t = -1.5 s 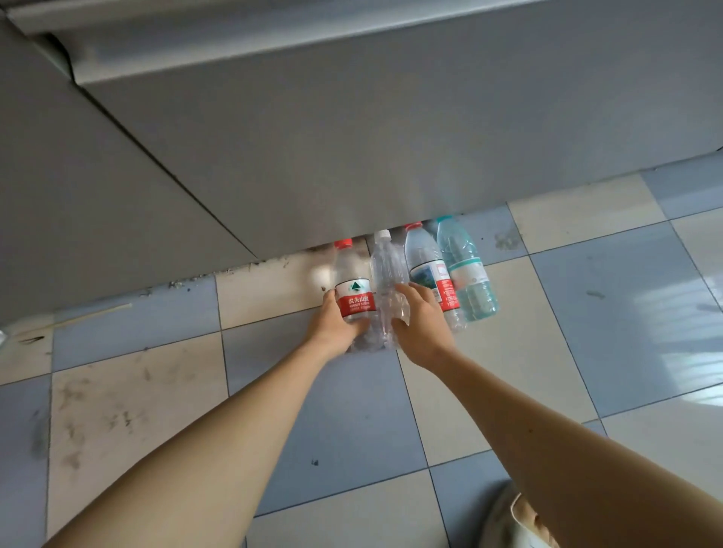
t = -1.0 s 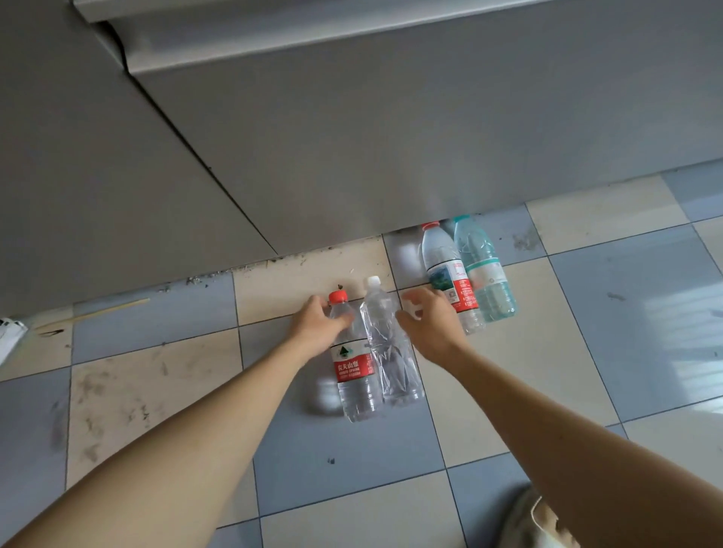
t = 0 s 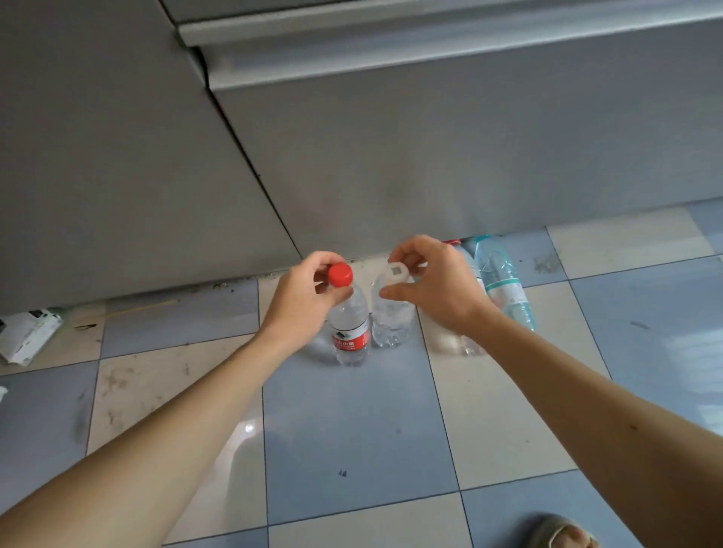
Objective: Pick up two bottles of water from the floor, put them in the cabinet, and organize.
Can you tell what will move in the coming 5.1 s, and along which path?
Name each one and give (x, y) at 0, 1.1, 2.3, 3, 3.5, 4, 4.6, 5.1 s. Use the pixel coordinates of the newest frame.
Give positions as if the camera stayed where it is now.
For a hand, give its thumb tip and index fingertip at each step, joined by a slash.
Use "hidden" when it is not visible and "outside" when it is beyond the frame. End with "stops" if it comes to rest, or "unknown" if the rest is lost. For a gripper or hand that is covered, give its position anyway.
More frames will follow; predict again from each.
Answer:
short red-capped bottle with red and white label: (348, 320) (332, 300) hidden hidden hidden hidden hidden hidden
clear white-capped bottle without label: (392, 307) (394, 292) hidden hidden hidden hidden hidden hidden
left hand: (349, 290)/(346, 267) (347, 329)/(313, 293) unknown
right hand: (379, 295)/(392, 266) (386, 330)/(407, 283) unknown

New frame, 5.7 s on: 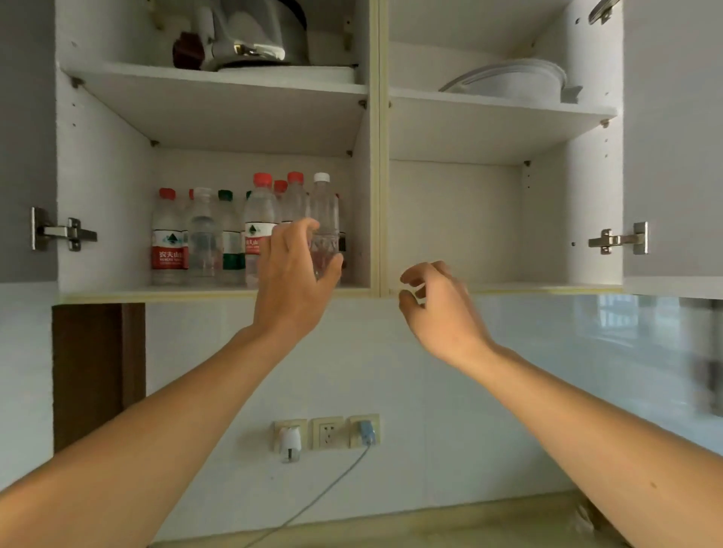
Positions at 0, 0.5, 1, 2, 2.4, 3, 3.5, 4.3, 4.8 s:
left hand: (339, 255)/(316, 228) (547, 456)/(521, 453) outside outside outside outside outside outside outside
right hand: (406, 293)/(402, 282) (608, 513)/(582, 498) outside outside outside outside outside outside outside

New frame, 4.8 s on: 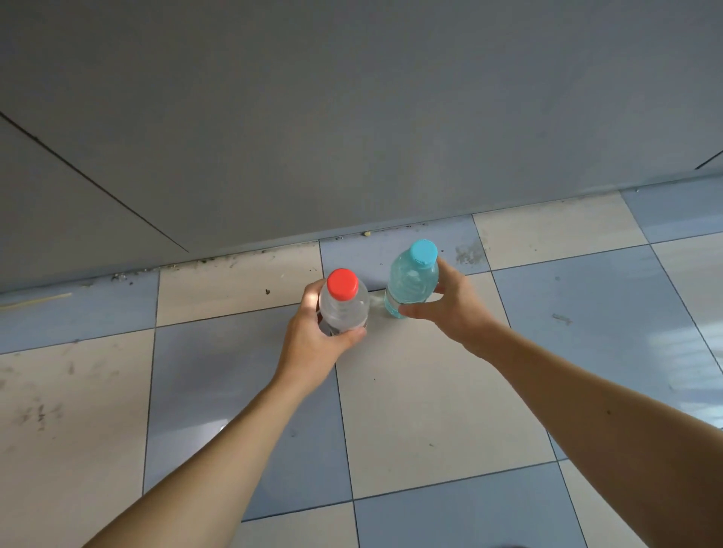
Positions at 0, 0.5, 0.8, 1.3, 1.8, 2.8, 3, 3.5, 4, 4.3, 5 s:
tall red-capped bottle with landscape label: (342, 303) (249, 293) hidden hidden hidden hidden hidden hidden hidden hidden hidden
teal bottle with blue cap: (412, 279) (354, 217) hidden hidden hidden hidden hidden hidden hidden hidden hidden
left hand: (366, 330)/(338, 288) (311, 331)/(245, 268) unknown
right hand: (399, 310)/(407, 266) (344, 296)/(352, 228) unknown

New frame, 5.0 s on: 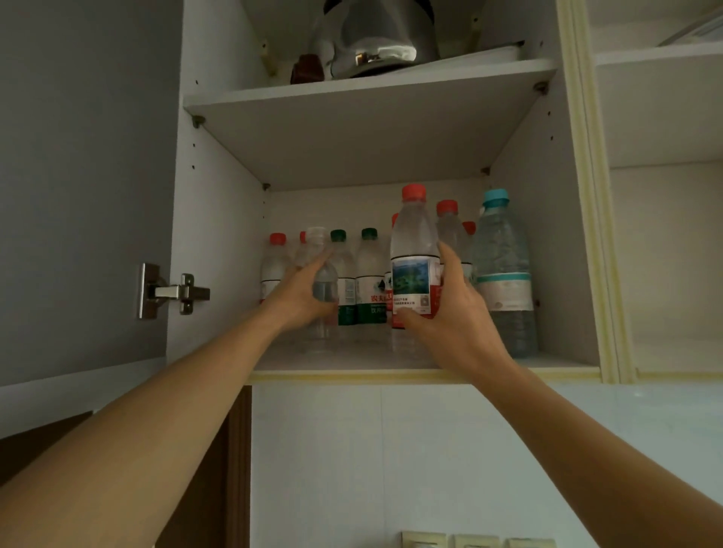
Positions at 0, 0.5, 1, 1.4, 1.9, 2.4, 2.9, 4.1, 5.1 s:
short red-capped bottle with red and white label: (391, 282) (391, 282) (391, 282) (391, 282) (391, 282) (391, 282) (391, 282) (332, 279) (320, 286)
tall red-capped bottle with landscape label: (415, 273) (397, 272) (376, 275) (319, 281) (291, 284) (284, 284) (286, 261) stops
teal bottle with blue cap: (503, 277) (503, 277) (503, 277) (503, 277) (503, 277) (503, 277) (496, 269) (397, 281) (363, 286)
clear bottle with wide translucent cap: (317, 288) (256, 291) (248, 293) (246, 293) stops
left hand: (337, 310)/(334, 241) (278, 310)/(273, 263) (256, 314)/(258, 264) (236, 305)/(251, 242) (238, 300)/(265, 252) (266, 291)/(263, 249) (399, 249)/(369, 213) (360, 310)/(338, 233) (341, 322)/(319, 248)
right hand: (396, 311)/(438, 239) (383, 312)/(419, 243) (363, 314)/(384, 269) (310, 320)/(324, 288) (286, 319)/(303, 290) (298, 296)/(308, 286) (461, 258)/(467, 207) (381, 305)/(404, 274) (353, 311)/(358, 288)

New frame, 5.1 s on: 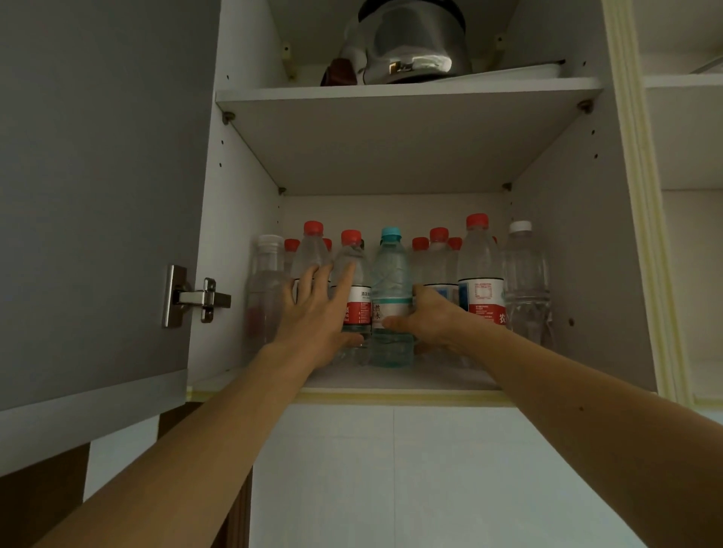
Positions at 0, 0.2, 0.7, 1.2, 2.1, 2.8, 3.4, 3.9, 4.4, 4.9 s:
tall red-capped bottle with landscape label: (439, 282) (439, 282) (439, 282) (439, 282) (447, 299) (443, 295) (443, 283) stops
left hand: (366, 334)/(347, 256) (365, 335)/(347, 258) (370, 323)/(353, 252) (437, 233)/(420, 204) (445, 230)/(442, 229) (444, 225)/(437, 220) (442, 339)/(435, 251) (420, 344)/(423, 247) (417, 343)/(405, 247) (465, 341)/(477, 272)
right hand: (380, 323)/(384, 299) (379, 321)/(385, 300) (442, 274)/(441, 267) (450, 316)/(509, 234) (470, 317)/(511, 266) (477, 310)/(510, 270) (472, 319)/(486, 304) (465, 328)/(474, 310) (460, 334)/(478, 306) (510, 233)/(517, 212)

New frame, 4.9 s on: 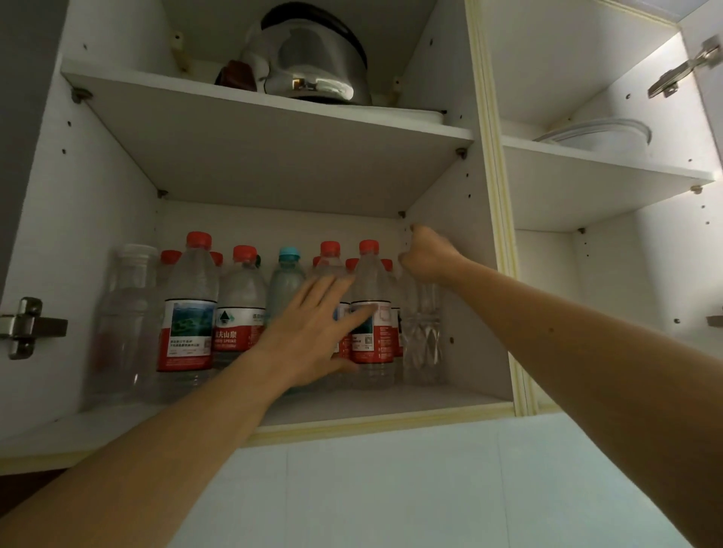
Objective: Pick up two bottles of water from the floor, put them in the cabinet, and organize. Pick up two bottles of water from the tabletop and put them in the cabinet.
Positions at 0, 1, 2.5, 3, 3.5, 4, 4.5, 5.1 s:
clear white-capped bottle without label: (419, 311) (413, 317) (434, 324) hidden hidden hidden hidden hidden
left hand: (360, 364)/(373, 294) (373, 365)/(391, 309) (437, 326)/(412, 324) outside outside outside outside outside
right hand: (403, 258)/(409, 238) (399, 252)/(405, 242) (479, 371)/(486, 377) outside outside outside outside outside

